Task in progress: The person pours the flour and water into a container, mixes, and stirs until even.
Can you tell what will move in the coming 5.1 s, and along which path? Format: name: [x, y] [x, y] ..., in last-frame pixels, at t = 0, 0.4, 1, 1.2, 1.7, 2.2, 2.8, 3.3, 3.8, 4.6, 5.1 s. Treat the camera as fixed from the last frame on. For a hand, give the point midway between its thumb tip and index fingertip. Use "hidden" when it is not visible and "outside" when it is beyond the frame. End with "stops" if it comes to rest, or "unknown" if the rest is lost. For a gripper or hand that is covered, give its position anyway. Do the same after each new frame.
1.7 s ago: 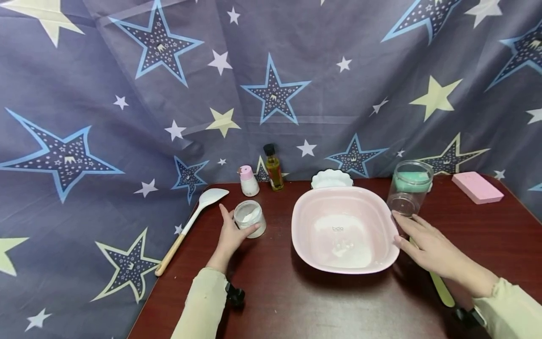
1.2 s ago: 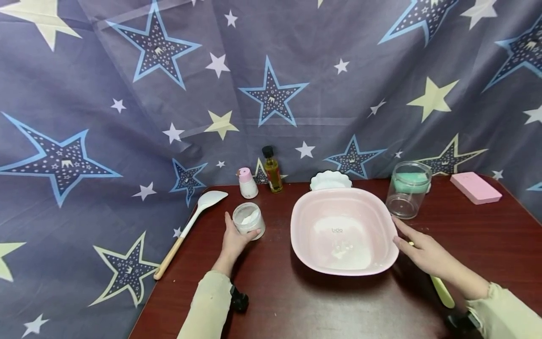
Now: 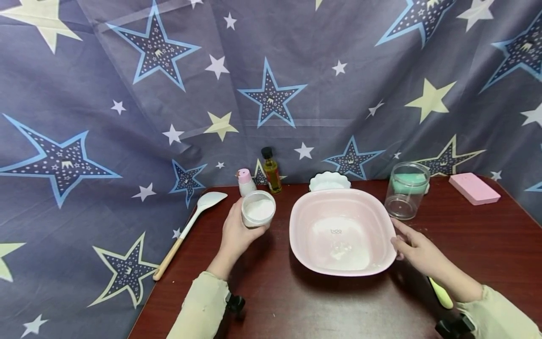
small clear jar of flour: [257, 210] [276, 204] [301, 203] [309, 205] [313, 209] [315, 211] [320, 212] [321, 215] [322, 217] [304, 203] [275, 199]
left hand: [254, 211] [271, 205] [289, 202] [295, 202] [303, 201] [307, 200] [312, 203] [314, 206] [314, 207] [293, 203] [272, 197]

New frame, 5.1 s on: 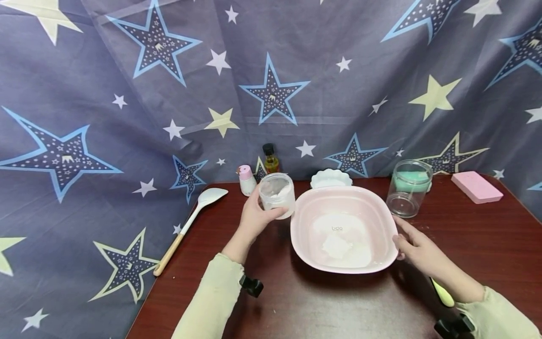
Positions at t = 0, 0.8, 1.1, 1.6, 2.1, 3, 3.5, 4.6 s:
small clear jar of flour: [277, 196] [259, 213] [258, 216] stops
left hand: [273, 194] [254, 211] [253, 216] [247, 216] [260, 214] [300, 234] stops
right hand: [383, 226] [384, 226] [384, 226] [384, 226] [384, 226] [399, 219] [416, 195] [407, 184]

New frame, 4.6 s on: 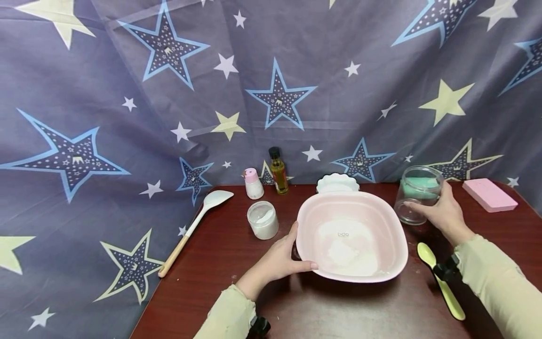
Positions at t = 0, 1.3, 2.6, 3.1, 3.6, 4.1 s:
large clear plastic cup: [418, 195] [416, 187] [385, 198] [383, 199] [377, 207] [374, 209]
right hand: [416, 189] [409, 191] [385, 195] [377, 199] [373, 205] [368, 202]

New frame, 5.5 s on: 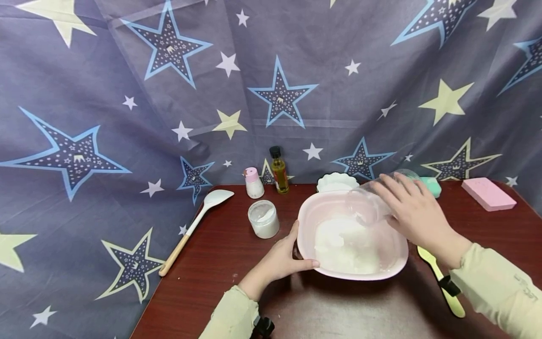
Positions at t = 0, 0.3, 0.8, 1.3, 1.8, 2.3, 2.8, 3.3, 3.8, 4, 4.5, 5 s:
large clear plastic cup: [378, 201] [395, 182] [430, 191] stops
yellow plastic spoon: [440, 278] [440, 278] [440, 278] [440, 278] [440, 278] [440, 278] [438, 276] [436, 274] [450, 242] [445, 228] [424, 213] [397, 228]
right hand: [373, 199] [392, 186] [425, 188] [432, 194] [436, 209] [435, 248] [440, 290] [442, 294] [456, 260] [453, 246] [439, 224] [405, 224]

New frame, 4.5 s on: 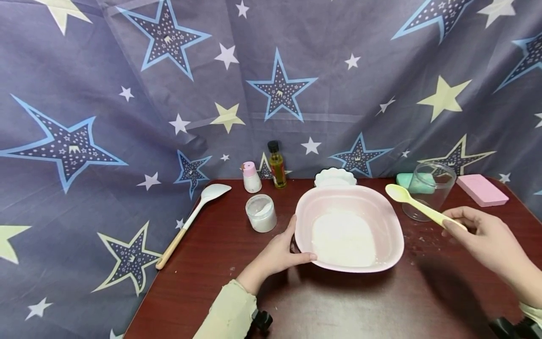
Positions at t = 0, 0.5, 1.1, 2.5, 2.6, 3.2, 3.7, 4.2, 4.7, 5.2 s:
yellow plastic spoon: [422, 207] [394, 222] [381, 236] [349, 229] [353, 227] [381, 227] [381, 245] [349, 245] [338, 231] [357, 229]
right hand: [435, 219] [401, 219] [383, 232] [356, 228] [360, 226] [386, 224] [377, 236] [349, 237] [343, 229] [361, 226]

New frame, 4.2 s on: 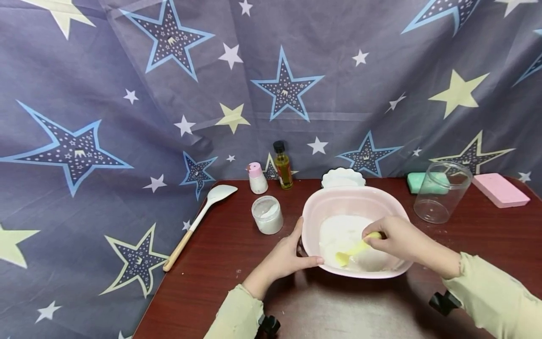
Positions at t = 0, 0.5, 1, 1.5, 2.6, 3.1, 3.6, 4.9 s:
yellow plastic spoon: [358, 249] [347, 233] [367, 232] [383, 226] [361, 248] [345, 234] [366, 222] [372, 244]
right hand: [358, 241] [352, 232] [370, 229] [390, 228] [361, 241] [351, 230] [372, 220] [371, 239]

